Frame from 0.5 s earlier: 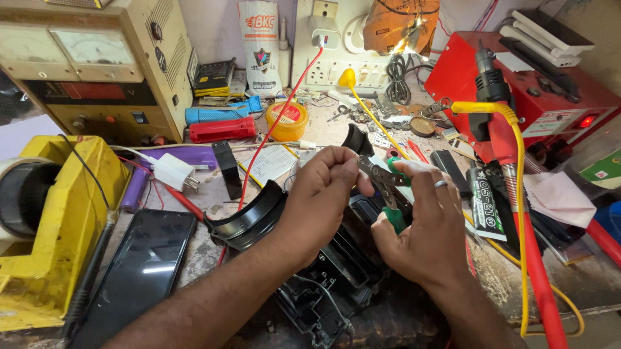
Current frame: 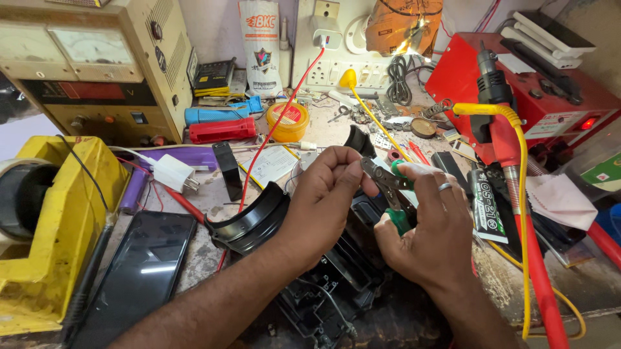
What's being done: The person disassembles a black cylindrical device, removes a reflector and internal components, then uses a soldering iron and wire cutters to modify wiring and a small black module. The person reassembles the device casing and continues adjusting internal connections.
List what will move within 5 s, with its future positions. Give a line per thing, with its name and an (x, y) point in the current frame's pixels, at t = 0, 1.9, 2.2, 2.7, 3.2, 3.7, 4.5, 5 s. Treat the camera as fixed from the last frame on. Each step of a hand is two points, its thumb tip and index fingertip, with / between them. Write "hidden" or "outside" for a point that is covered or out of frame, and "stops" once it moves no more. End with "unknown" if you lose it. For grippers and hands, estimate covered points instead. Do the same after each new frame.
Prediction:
green-handled wire cutters: (392, 190) (394, 191) (456, 174) (403, 192) (397, 191) (398, 192) (400, 194) (507, 158)
left hand: (357, 166)/(364, 163) (360, 166)/(362, 166) (360, 165)/(365, 169) (356, 167)/(362, 164) (362, 173)/(362, 171) (365, 176)/(365, 176) stops
right hand: (388, 216)/(403, 166) (385, 214)/(407, 172) (430, 186)/(440, 156) (403, 218)/(419, 172) (394, 218)/(410, 168) (395, 218)/(412, 175) (395, 216)/(415, 178) (466, 181)/(470, 151)

